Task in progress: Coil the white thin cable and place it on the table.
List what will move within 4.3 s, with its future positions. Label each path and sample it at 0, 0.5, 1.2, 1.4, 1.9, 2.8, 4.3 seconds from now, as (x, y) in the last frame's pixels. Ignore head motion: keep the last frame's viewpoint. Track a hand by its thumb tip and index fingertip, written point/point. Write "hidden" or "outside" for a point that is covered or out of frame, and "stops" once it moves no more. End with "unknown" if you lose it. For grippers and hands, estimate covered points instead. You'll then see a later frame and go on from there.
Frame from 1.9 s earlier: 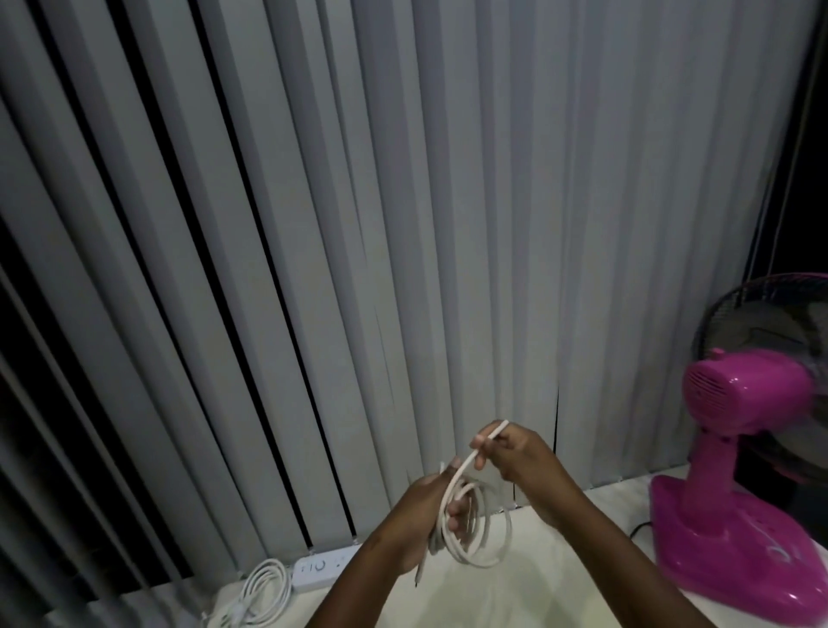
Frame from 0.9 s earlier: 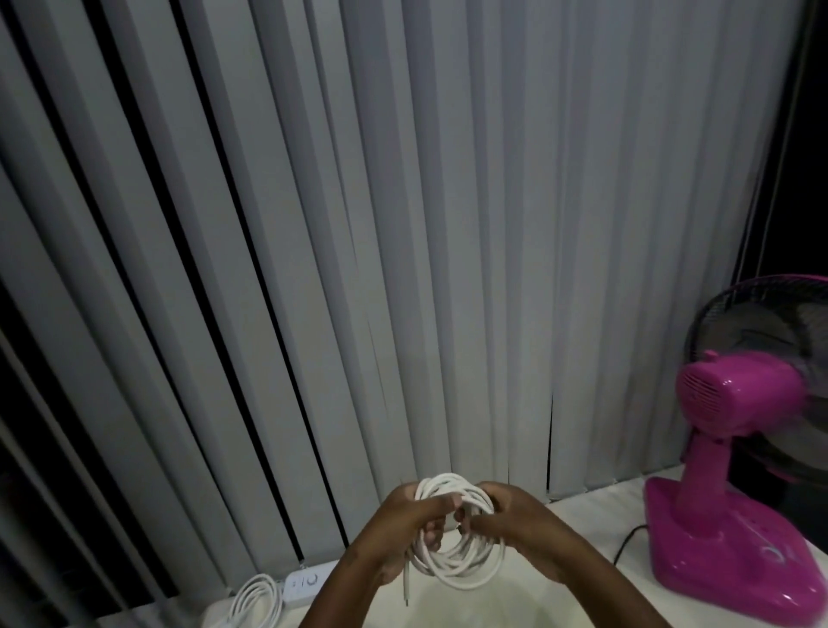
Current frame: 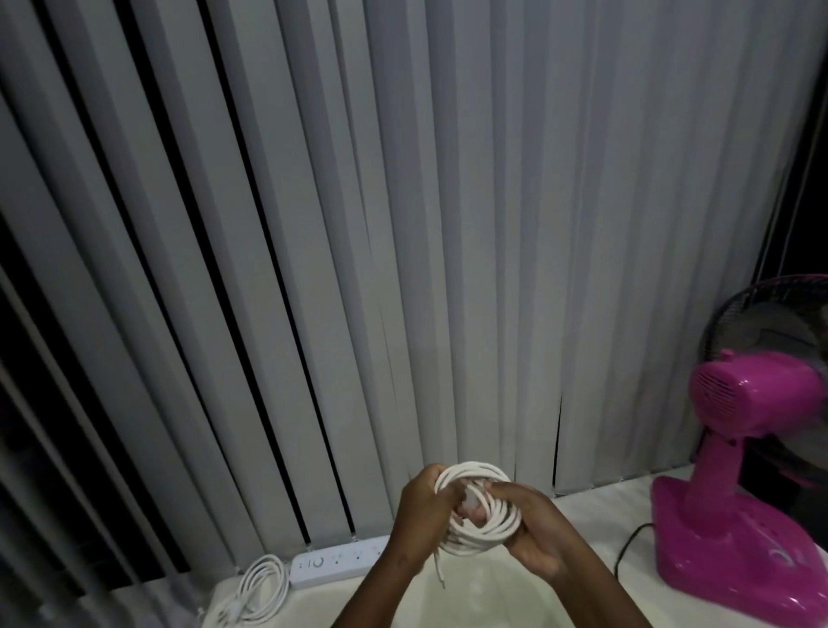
thin white cable: (476, 509) (471, 506) (466, 517) (462, 511) (466, 523) (490, 519) (465, 527)
left hand: (457, 483)/(462, 487) (458, 494)/(468, 487) (454, 501)/(461, 506) (449, 496)/(456, 492) (452, 495)/(455, 497) (469, 518)/(479, 538) (450, 529)/(440, 531)
right hand: (482, 494)/(461, 487) (478, 496)/(471, 480) (465, 494)/(496, 491) (471, 486)/(492, 492) (499, 467)/(512, 497) (512, 482)/(498, 494) (482, 523)/(483, 521)

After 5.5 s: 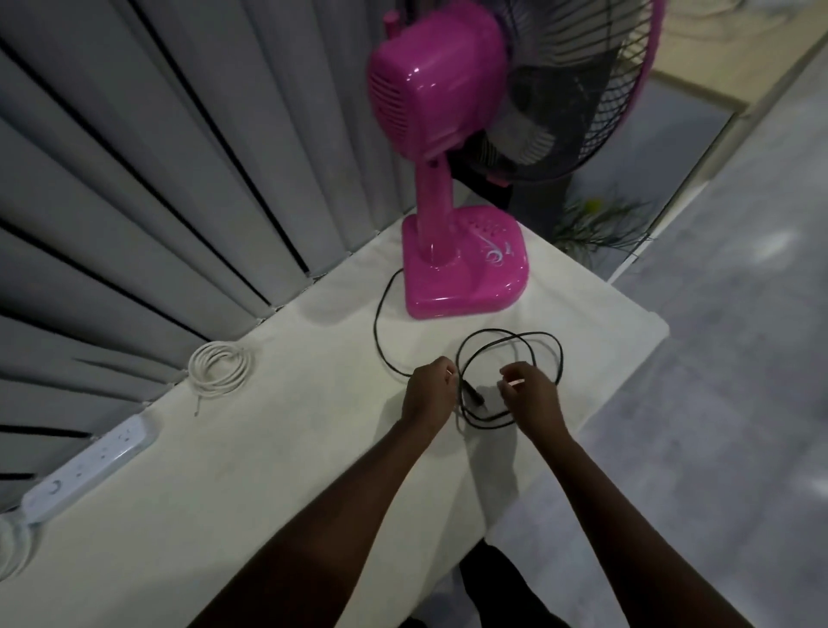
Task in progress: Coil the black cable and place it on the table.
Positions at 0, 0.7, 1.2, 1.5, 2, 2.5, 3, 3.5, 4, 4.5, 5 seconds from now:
black fan power cable: (492, 373) (502, 375) (425, 367) (371, 386) (278, 357) (334, 399) (337, 380) (356, 366) (333, 352) (327, 385) (191, 322)
left hand: (451, 374)/(453, 379) (463, 354)/(461, 362) (410, 311)/(425, 307) (347, 311)/(365, 319) outside/(51, 253) (251, 337)/(281, 354) (276, 343)/(300, 355) (301, 322)/(312, 343) (267, 321)/(291, 314) (277, 341)/(302, 356) (53, 341)/(35, 350)
right hand: (504, 383)/(503, 375) (516, 346)/(514, 339) (455, 320)/(448, 318) (389, 339)/(397, 310) (359, 370)/(358, 366) (334, 360)/(332, 355) (333, 319)/(332, 338) (326, 299)/(335, 317) (346, 301)/(335, 296) (314, 293)/(306, 299) (361, 333)/(365, 330)

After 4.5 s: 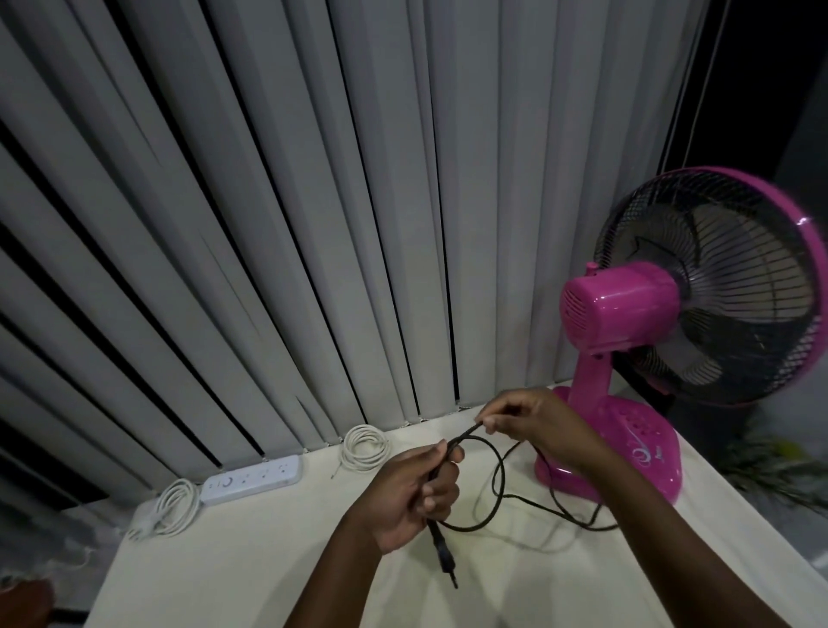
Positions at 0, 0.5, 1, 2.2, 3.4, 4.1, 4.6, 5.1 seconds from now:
black fan power cable: (471, 489) (401, 406) (338, 383) (403, 365) (483, 458) (452, 412) (444, 399) (390, 370)
left hand: (449, 442)/(460, 460) (342, 388)/(343, 391) (263, 366)/(277, 345) (367, 376)/(377, 380) (473, 424)/(475, 451) (419, 370)/(425, 382) (414, 365)/(419, 370) (343, 338)/(353, 333)
right hand: (482, 420)/(477, 422) (496, 467)/(500, 466) (536, 465)/(530, 463) (646, 285)/(590, 298) (535, 404)/(532, 416) (456, 381)/(448, 367) (458, 372)/(454, 379) (468, 409)/(474, 414)

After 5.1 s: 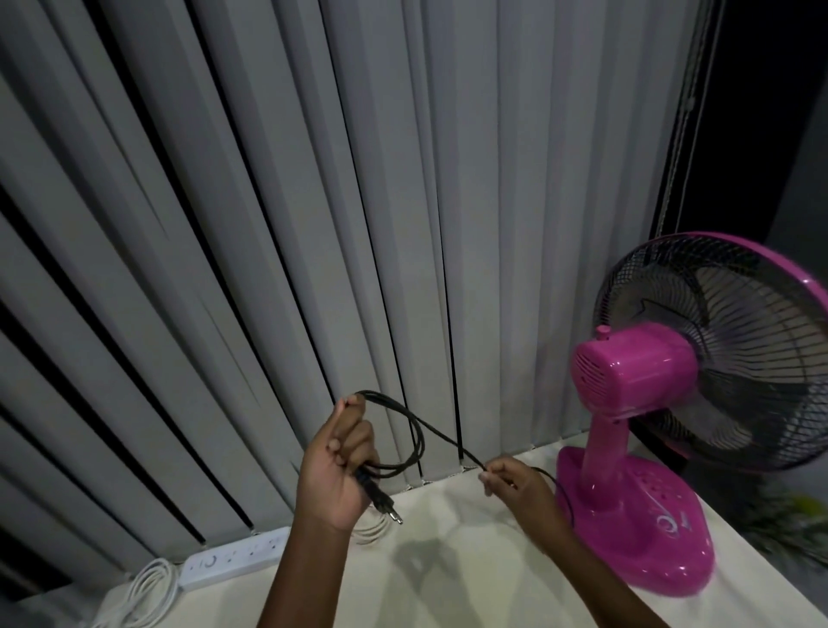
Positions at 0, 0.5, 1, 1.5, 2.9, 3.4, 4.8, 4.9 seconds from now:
black fan power cable: (399, 440) (374, 415) (412, 395) (443, 443) (528, 464) (548, 465) (393, 415) (410, 429)
left hand: (349, 408)/(361, 405) (321, 387)/(336, 381) (384, 371)/(398, 392) (431, 392)/(434, 417) (505, 491)/(519, 488) (548, 517)/(561, 526) (334, 376)/(350, 361) (352, 365)/(378, 354)
right hand: (480, 478)/(487, 486) (532, 492)/(527, 506) (474, 439)/(474, 438) (469, 386)/(447, 394) (536, 412)/(535, 417) (547, 416)/(561, 437) (541, 529)/(544, 532) (537, 532)/(536, 540)

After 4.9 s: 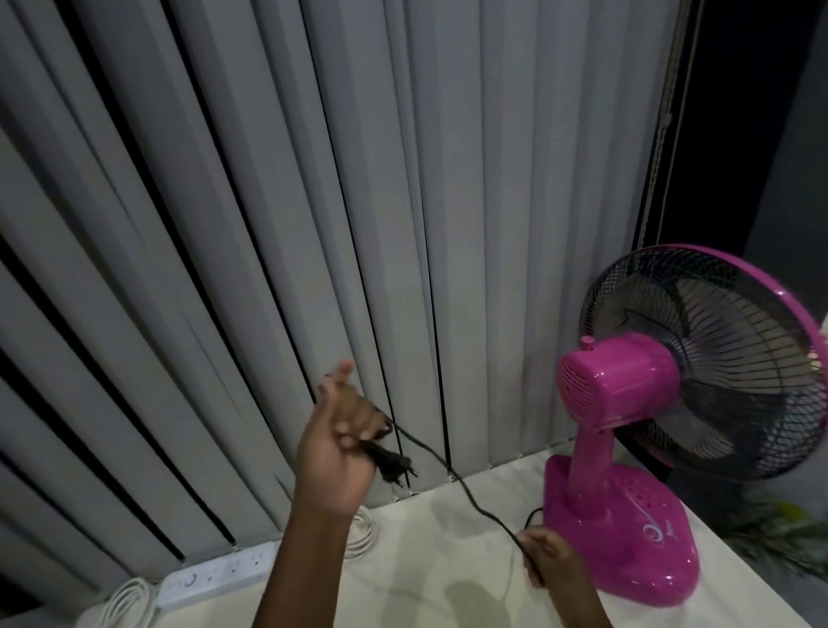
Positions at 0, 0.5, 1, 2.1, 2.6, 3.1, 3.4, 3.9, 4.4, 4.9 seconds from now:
black fan power cable: (395, 443) (448, 420) (470, 488) (463, 453) (494, 495) (501, 489) (508, 479) (504, 480) (501, 484) (499, 485)
left hand: (333, 379)/(360, 367) (431, 386)/(447, 393) (491, 485)/(482, 504) (483, 458)/(486, 465) (493, 458)/(493, 465) (486, 459)/(492, 472) (496, 460)/(492, 464) (494, 479)/(495, 470) (500, 492)/(502, 496) (488, 459)/(492, 465)
right hand: (523, 545)/(522, 553) (508, 522)/(499, 528) (514, 485)/(520, 499) (488, 499)/(484, 500) (502, 473)/(500, 457) (504, 468)/(495, 463) (511, 448)/(513, 455) (509, 450)/(503, 455) (499, 455)/(494, 453) (491, 469)/(485, 474)

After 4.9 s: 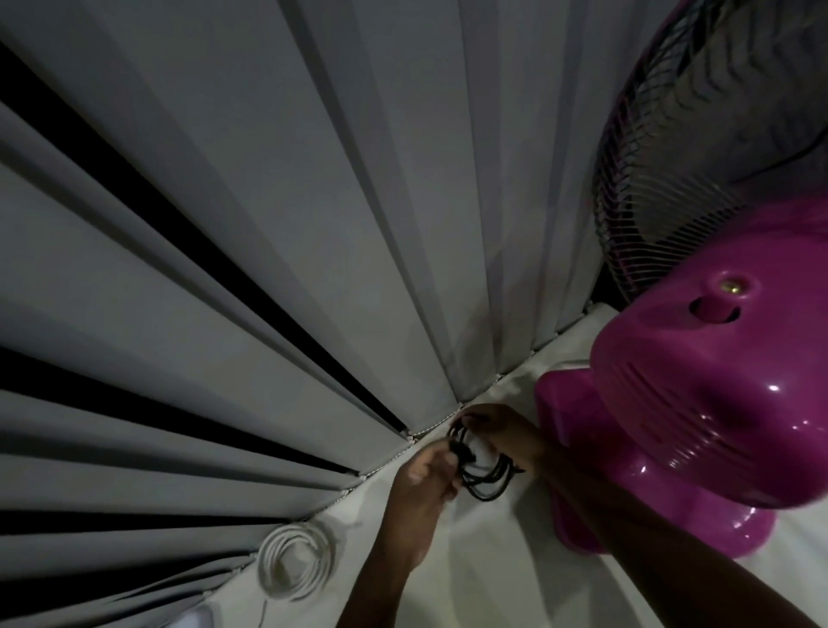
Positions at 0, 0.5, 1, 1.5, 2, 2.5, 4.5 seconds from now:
left hand: (458, 455)/(466, 450) (474, 467)/(484, 462) (463, 458)/(467, 452) (503, 484)/(501, 466) (476, 469)/(475, 471) (481, 489)/(470, 454) (483, 476)/(474, 483)
right hand: (463, 420)/(457, 426) (468, 414)/(461, 424) (464, 416)/(452, 425) (476, 405)/(468, 412) (469, 402)/(460, 411) (462, 406)/(461, 418) (511, 440)/(507, 432)

